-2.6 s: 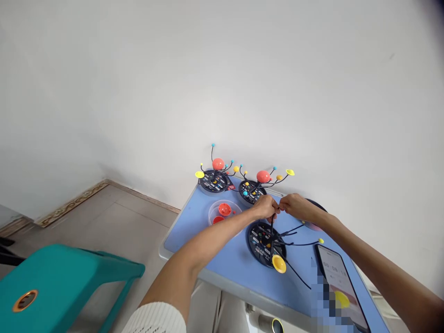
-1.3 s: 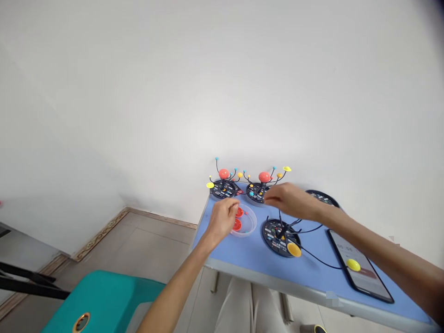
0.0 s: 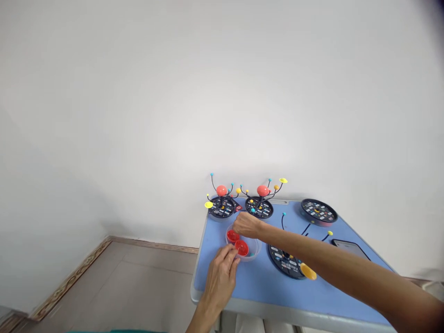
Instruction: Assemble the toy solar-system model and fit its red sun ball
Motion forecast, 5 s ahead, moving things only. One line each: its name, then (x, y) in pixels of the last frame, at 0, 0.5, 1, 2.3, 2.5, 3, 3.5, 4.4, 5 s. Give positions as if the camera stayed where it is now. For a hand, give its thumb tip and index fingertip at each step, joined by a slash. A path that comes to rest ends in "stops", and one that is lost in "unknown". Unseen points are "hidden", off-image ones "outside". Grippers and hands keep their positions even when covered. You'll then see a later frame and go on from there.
teal planet bead: hidden hidden (294, 219) (277, 231) (276, 231) hidden hidden (277, 235) (277, 235)
left hand: (236, 257)/(242, 250) (233, 250)/(237, 245) (275, 242)/(269, 232) (277, 235)/(284, 244) (279, 234)/(284, 246) (279, 237)/(284, 248) (278, 237)/(284, 250) (280, 239)/(285, 249) (262, 265)/(265, 258)
right hand: (242, 227)/(244, 235) (272, 210)/(271, 210) (296, 220)/(292, 217) (279, 235)/(276, 231) (279, 235)/(277, 233) (279, 234)/(281, 241) (282, 236)/(284, 243) (281, 231)/(273, 232) (244, 230)/(246, 239)

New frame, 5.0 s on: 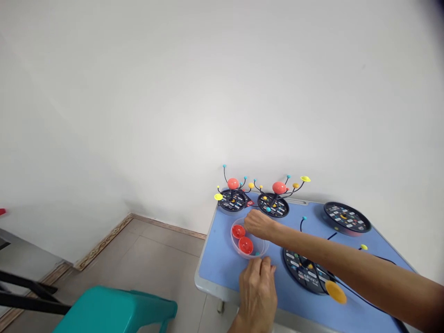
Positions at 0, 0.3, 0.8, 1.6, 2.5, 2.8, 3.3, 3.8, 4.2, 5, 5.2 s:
small red planet bead: hidden hidden hidden (357, 225) (336, 229) hidden hidden hidden (334, 231) stops
left hand: (270, 266)/(274, 259) (266, 265)/(271, 259) (329, 236)/(339, 234) (331, 235)/(336, 237) (331, 235)/(332, 243) (332, 235)/(333, 241) (330, 234)/(331, 240) (288, 229)/(293, 225) (230, 240)/(237, 240) (232, 253)/(238, 253) (233, 257)/(238, 255)
right hand: (254, 226)/(255, 235) (256, 223)/(255, 229) (352, 218)/(350, 216) (360, 224)/(350, 225) (339, 229)/(334, 233) (341, 230)/(336, 236) (333, 227)/(339, 238) (304, 232)/(305, 239) (261, 241)/(259, 250) unknown

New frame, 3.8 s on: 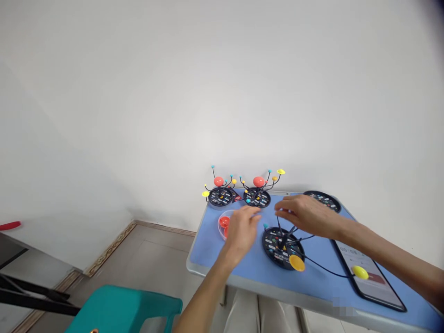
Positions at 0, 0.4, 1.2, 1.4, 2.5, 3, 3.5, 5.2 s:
red sun half-shell: (226, 232) (226, 232) hidden hidden (238, 222) stops
teal planet bead: hidden hidden hidden hidden (316, 221) (302, 223) hidden hidden
left hand: (258, 214)/(264, 211) (213, 228)/(220, 228) (214, 238)/(221, 239) (214, 240)/(220, 240) (294, 221)/(297, 221) (294, 228)/(297, 233) (296, 225)/(300, 230) (296, 225)/(300, 232)
right hand: (270, 215)/(272, 221) (242, 228)/(241, 236) unknown

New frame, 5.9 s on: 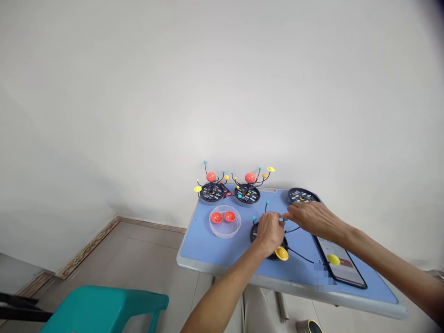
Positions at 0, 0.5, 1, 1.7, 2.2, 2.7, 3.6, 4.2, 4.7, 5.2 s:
tiny orange planet bead: hidden hidden hidden hidden (227, 217) (253, 222) (295, 229) (287, 230) hidden hidden
left hand: (281, 222)/(284, 223) (207, 225)/(215, 219) (213, 234)/(213, 225) (215, 221)/(217, 211) (224, 224)/(230, 216) (288, 286)/(302, 277) (281, 233)/(286, 230) (283, 232)/(287, 239) (284, 234)/(290, 236) (284, 232)/(286, 238)
right hand: (287, 214)/(296, 220) (230, 222)/(230, 229) (219, 231)/(218, 237) (220, 216)/(220, 220) (225, 218)/(226, 224) (299, 289)/(294, 293) (291, 231)/(291, 231) (287, 231)/(286, 233) (291, 229)/(287, 239) (299, 231)/(289, 236)

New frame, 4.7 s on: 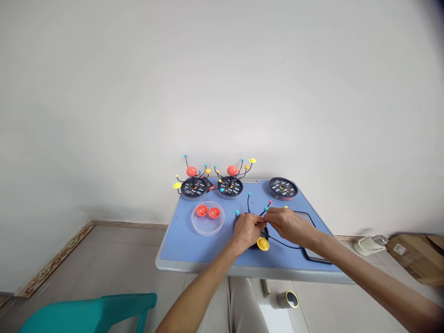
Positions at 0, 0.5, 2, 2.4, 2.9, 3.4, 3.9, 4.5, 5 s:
red sun half-shell: (201, 211) (201, 211) (202, 209) (232, 250) (240, 272) (238, 285) (240, 294) (246, 294) (242, 289)
red sun half-shell: (214, 213) (214, 213) (221, 193) (247, 241) (249, 271) (248, 282) (248, 292) (251, 290) (249, 287)
left hand: (264, 224)/(270, 225) (265, 222)/(267, 227) (201, 214)/(203, 206) (238, 262)/(235, 237) (250, 286)/(246, 248) (244, 301)/(241, 256) (248, 310)/(246, 265) (246, 298)/(242, 274) (256, 319)/(240, 267)
right hand: (271, 219)/(267, 229) (278, 220)/(270, 226) (224, 200)/(216, 194) (251, 249)/(248, 235) (256, 282)/(247, 251) (253, 296)/(242, 265) (250, 305)/(243, 292) (248, 286)/(236, 291) unknown

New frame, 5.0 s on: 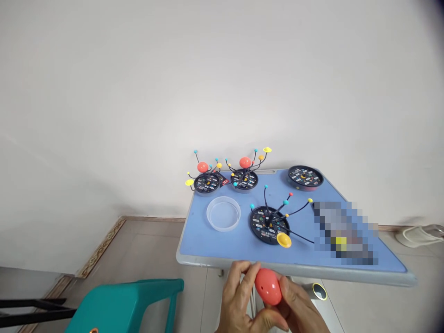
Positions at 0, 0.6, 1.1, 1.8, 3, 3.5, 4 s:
red sun half-shell: (264, 288) (263, 284) (265, 291) (278, 243) (279, 202) (277, 201) (276, 208)
red sun half-shell: (271, 286) (272, 283) (274, 289) (285, 239) (279, 195) (277, 195) (275, 202)
left hand: (281, 320)/(259, 265) (269, 301)/(262, 260) (273, 313)/(268, 275) (281, 238)/(291, 253) (270, 219)/(272, 211) (275, 218)/(274, 208) (276, 216)/(279, 212)

